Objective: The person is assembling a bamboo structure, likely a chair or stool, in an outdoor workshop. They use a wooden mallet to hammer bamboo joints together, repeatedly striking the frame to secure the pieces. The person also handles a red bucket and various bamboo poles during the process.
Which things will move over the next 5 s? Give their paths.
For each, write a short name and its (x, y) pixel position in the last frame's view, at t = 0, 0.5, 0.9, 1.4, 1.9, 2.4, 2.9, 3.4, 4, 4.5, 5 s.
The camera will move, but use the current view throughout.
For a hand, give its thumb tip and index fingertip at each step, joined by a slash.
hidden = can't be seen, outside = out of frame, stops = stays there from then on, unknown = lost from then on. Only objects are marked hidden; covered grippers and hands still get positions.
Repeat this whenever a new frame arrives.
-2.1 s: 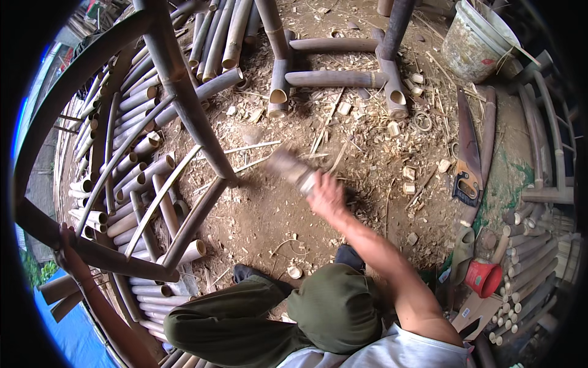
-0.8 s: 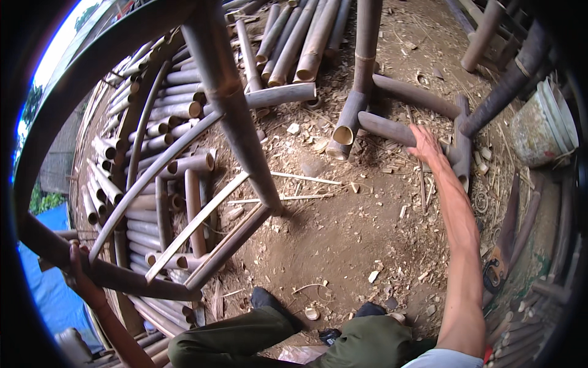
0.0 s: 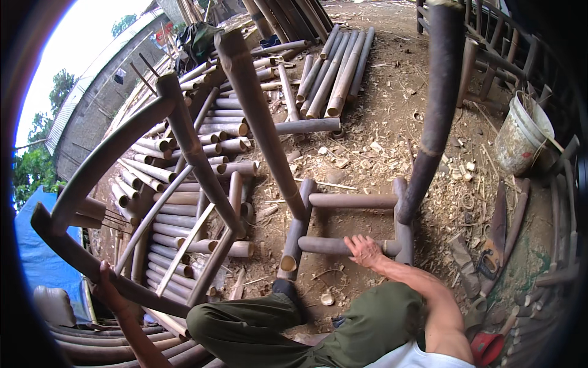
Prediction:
bamboo backrest frame with curved rail and slats: (147, 216) (145, 217) (151, 230) (131, 292) (157, 284) (105, 225) (133, 295) (194, 257) (269, 261) (314, 226) (308, 271)
bamboo side frame with two long posts: (351, 224) (349, 214) (355, 201) (344, 206) stops
left hand: (104, 265)/(102, 265) (90, 267)/(89, 267) (90, 284)/(89, 279) (71, 318)/(61, 304) (67, 274)/(57, 256) (58, 290)/(57, 277) (132, 310)/(128, 298) (117, 222)/(121, 215) (162, 214)/(153, 202) unknown
right hand: (352, 258)/(347, 238) (347, 247)/(343, 227) (360, 228)/(357, 211) (372, 280)/(400, 203) (409, 333)/(498, 324) (251, 363)/(220, 360) (195, 344)/(178, 325) (263, 308)/(269, 280) (383, 279)/(396, 267) (398, 273)/(409, 261) (415, 269)/(442, 238)

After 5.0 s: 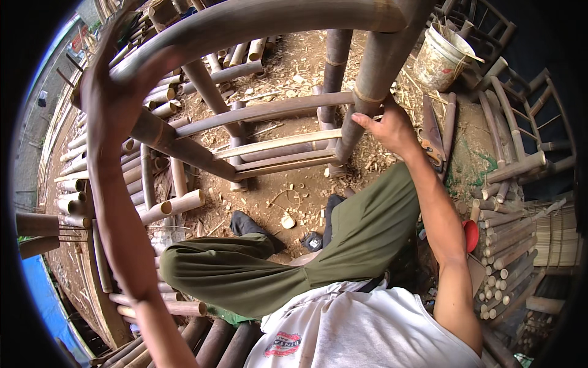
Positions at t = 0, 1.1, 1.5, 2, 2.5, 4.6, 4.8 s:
bamboo backrest frame with curved rail and slats: (262, 110) (296, 89) (284, 93) (268, 100) (259, 116) (276, 106) (269, 113)
thick wooden club mallet: hidden (363, 174) (361, 169) (357, 167) (346, 194) hidden (490, 85)
left hand: (174, 56)/(135, 19) (360, 23)/(340, 0) (365, 27)/(349, 8) (357, 27)/(327, 11) (323, 24)/(274, 12) (356, 41)/(305, 6) (338, 51)/(289, 18)
right hand: (356, 117)/(369, 91) (357, 188)/(376, 170) (346, 179)/(372, 170) (346, 175)/(373, 171) (333, 189)/(357, 174) unknown

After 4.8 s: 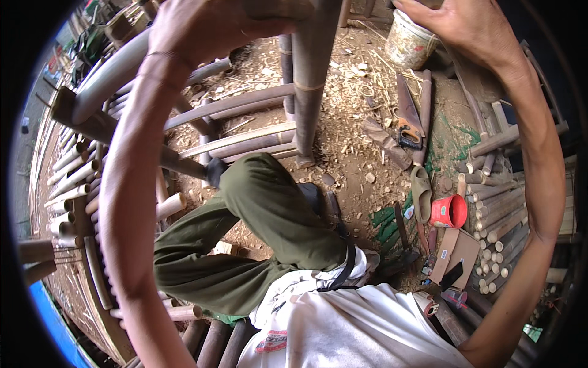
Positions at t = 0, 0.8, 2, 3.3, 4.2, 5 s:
bamboo backrest frame with curved rail and slats: (230, 103) (154, 152) (158, 138) (177, 130) (137, 153) (188, 148)
thick wooden club mallet: (459, 41) hidden hidden outside hidden hidden
left hand: (284, 30)/(233, 8) (66, 119)/(67, 113) (68, 109)/(39, 111) (230, 47)/(181, 36) unknown

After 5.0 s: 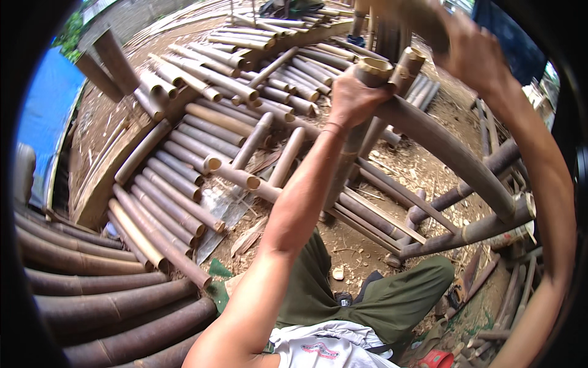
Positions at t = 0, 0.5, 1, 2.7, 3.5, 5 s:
bamboo backrest frame with curved rail and slats: (407, 195) (397, 183) stops
bamboo side frame with two rungs: (270, 151) (270, 151) (267, 143) (297, 144) outside (492, 70)
thick wooden club mallet: (415, 18) hidden hidden hidden hidden (565, 165)
left hand: (390, 90)/(373, 79) (275, 127)/(269, 127) (241, 159)/(231, 148) (304, 135)/(293, 128) outside (481, 40)/(458, 6)

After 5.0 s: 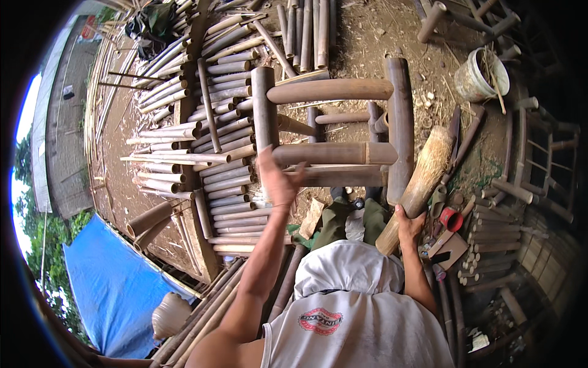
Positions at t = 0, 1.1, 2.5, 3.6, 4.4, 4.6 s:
bamboo side frame with two rungs: (333, 121) (332, 117) (344, 109) (354, 108) (377, 98) (370, 102)
thick wooden club mallet: (418, 189) (421, 179) (435, 158) (448, 158) (448, 146) (450, 148)
left hand: (301, 170)/(271, 155) (404, 178)/(381, 171) (411, 186)/(400, 169) (423, 121)/(399, 115) (437, 102)/(414, 102) (431, 105)/(410, 104)
right hand: (393, 204)/(414, 198) (410, 199)/(414, 189) (445, 183)/(454, 150) (462, 182)/(457, 159) (451, 149)/(448, 147) (454, 148)/(450, 149)

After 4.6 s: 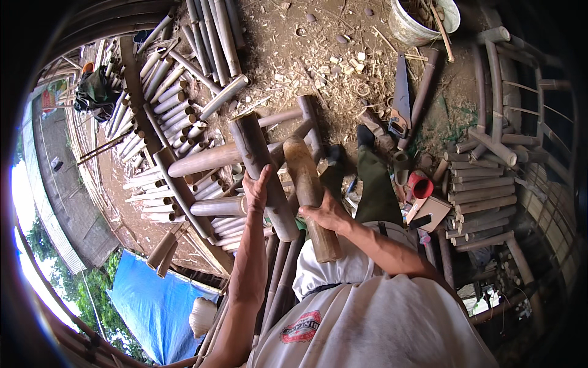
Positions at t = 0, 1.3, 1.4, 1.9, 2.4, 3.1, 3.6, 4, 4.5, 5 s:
bamboo backrest frame with curved rail and slats: (236, 221) (236, 221) (236, 221) (242, 240) (227, 259) (233, 260) (229, 246) (222, 224) (215, 209) (213, 205)
bamboo side frame with two long posts: (283, 132) (283, 132) (283, 132) (227, 219) (234, 238) (237, 252) (245, 248) (247, 243) (238, 217) (220, 172)
bamboo side frame with two rungs: (219, 181) (223, 199) (220, 202) (220, 212) (230, 236) (234, 248) (243, 239) (252, 236) (245, 224) (237, 231)
thick wooden club mallet: (311, 195) (261, 250) (258, 250) (253, 215) (256, 186) (178, 211) (204, 208) (275, 246) (242, 178) (203, 154)
left hand: (269, 164)/(260, 160) (295, 242)/(282, 232) (293, 245)/(278, 235) (291, 256)/(275, 245) (267, 283)/(272, 287) (268, 258)/(283, 256) (276, 260)/(282, 262) (256, 267)/(258, 271) (216, 251)/(221, 256) (204, 237)/(207, 242)
right hand: (302, 205)/(324, 185) (292, 260)/(269, 240) (291, 261)/(268, 240) (275, 243)/(264, 209) (259, 197)/(265, 186) (176, 220)/(180, 206) (208, 219)/(210, 203) (275, 254)/(283, 245) (240, 193)/(245, 171) (203, 165)/(204, 138)

